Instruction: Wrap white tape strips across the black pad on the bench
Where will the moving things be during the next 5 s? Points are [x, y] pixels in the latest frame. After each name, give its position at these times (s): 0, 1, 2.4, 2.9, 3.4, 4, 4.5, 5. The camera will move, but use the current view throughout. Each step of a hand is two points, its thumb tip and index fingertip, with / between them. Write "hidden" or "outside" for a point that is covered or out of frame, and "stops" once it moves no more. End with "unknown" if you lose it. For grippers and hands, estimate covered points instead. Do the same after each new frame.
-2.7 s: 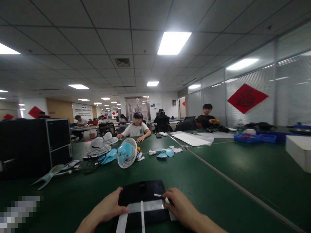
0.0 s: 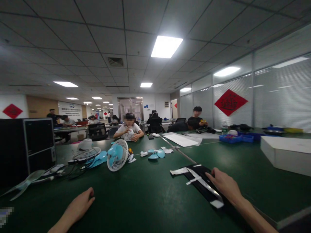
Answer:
black pad: [204, 183] [204, 183] [206, 182] [211, 178] [182, 173] [135, 208] [134, 205] [135, 203]
E-shaped white tape strips: [198, 178] [197, 176] [177, 179] stops
left hand: [93, 197]/[93, 197] [93, 198]/[93, 197] [94, 198]/[94, 196] [94, 198]/[94, 197] [95, 197]/[95, 196] [113, 196]/[111, 186] [118, 203]/[116, 189] [119, 201]/[116, 188]
right hand: [208, 173]/[213, 178] [211, 185]/[209, 187] [207, 172]/[207, 172] [214, 166]/[216, 170] [185, 159]/[183, 158] [134, 188]/[132, 185] [147, 186]/[145, 179] [185, 189]/[185, 191]

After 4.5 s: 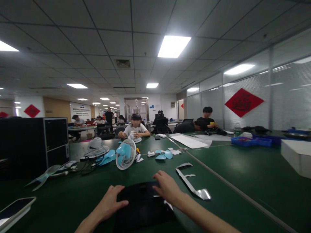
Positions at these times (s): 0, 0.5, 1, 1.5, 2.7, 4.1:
E-shaped white tape strips: [186, 181] [186, 182] [188, 156] [144, 185] [142, 205] [143, 207]
left hand: [127, 201]/[125, 187] [128, 200]/[124, 187] [127, 196]/[125, 184] [126, 179]/[130, 186] [128, 205]/[130, 205] [132, 208]/[143, 212]
right hand: [156, 187]/[154, 180] [195, 193]/[195, 194] [203, 172]/[200, 172] [168, 182]/[167, 186] [166, 199]/[163, 200] unknown

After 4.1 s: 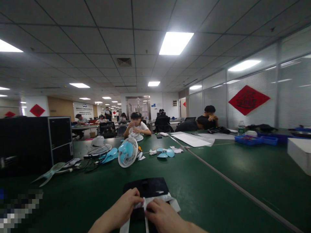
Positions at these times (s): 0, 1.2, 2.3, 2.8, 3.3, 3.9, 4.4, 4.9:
black pad: [146, 199] [146, 199] [146, 200] [146, 201] [199, 175] [213, 181] stops
E-shaped white tape strips: [145, 203] [144, 202] [144, 202] [145, 201] [193, 170] [205, 176] stops
left hand: [135, 204]/[145, 209] [123, 211]/[129, 208] [118, 197]/[119, 197] [100, 190]/[98, 186] stops

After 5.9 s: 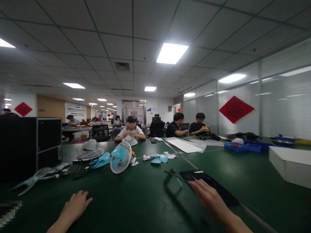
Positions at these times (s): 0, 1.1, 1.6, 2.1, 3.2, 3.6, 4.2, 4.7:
black pad: [207, 186] [203, 186] [195, 174] [142, 206] [134, 208] stops
E-shaped white tape strips: [181, 178] [177, 189] [177, 189] [177, 189] [176, 189] [179, 188] [138, 193] [133, 211]
left hand: [90, 199]/[88, 193] [90, 198]/[88, 193] [90, 198]/[89, 193] [98, 192]/[97, 188] [118, 206]/[117, 191] [118, 206]/[117, 191] [116, 184]/[119, 196] [121, 211]/[112, 218]
right hand: [195, 189]/[188, 184] [211, 178]/[211, 181] [202, 163]/[201, 163] [146, 188]/[143, 187] [190, 204]/[188, 193] [194, 196]/[192, 201] [163, 195]/[161, 199] [159, 206]/[156, 206]

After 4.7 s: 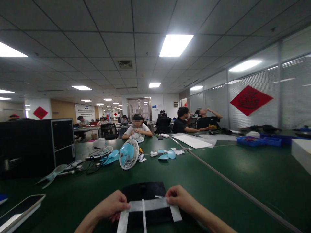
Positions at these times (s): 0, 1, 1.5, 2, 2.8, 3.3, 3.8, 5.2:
black pad: [145, 205] [145, 205] [145, 205] [145, 205] [145, 205] [145, 205] [145, 205] [160, 194]
E-shaped white tape strips: [143, 205] [142, 208] [143, 208] [142, 208] [142, 208] [143, 208] [143, 209] [153, 185]
left hand: [132, 206]/[123, 212] [130, 209]/[121, 212] [129, 210]/[131, 208] [133, 210]/[141, 214] [133, 212]/[141, 214] [125, 211]/[120, 201] [125, 213]/[119, 206] [108, 195]/[105, 198]
right hand: [169, 202]/[165, 201] [167, 203]/[164, 203] [168, 205]/[164, 202] [150, 214]/[144, 217] [150, 219]/[145, 216] [171, 206]/[165, 208] [172, 206]/[166, 205] [162, 176]/[162, 175]

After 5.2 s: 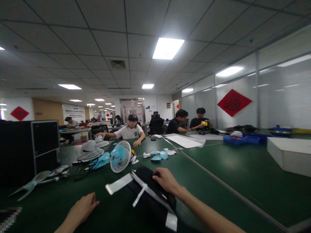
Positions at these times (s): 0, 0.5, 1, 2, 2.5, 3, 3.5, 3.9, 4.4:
black pad: [152, 196] [206, 183] [209, 183] [209, 183] [209, 183] [209, 183] [209, 183] [202, 182] [211, 181]
E-shaped white tape strips: [145, 187] [201, 177] [199, 178] [200, 179] [199, 178] [198, 178] [197, 178] [191, 167] [180, 176]
left hand: [97, 201]/[94, 205] [97, 201]/[95, 205] [97, 201]/[94, 206] [97, 202]/[96, 204] [97, 203]/[96, 203] [98, 202]/[97, 203] [98, 202]/[97, 201] stops
right hand: [155, 177]/[154, 176] [212, 172]/[212, 174] [211, 172]/[213, 174] [213, 192]/[215, 191] [211, 193]/[215, 196] [216, 195]/[217, 196] [215, 190]/[214, 192] [208, 180]/[207, 183] [193, 185]/[187, 185]

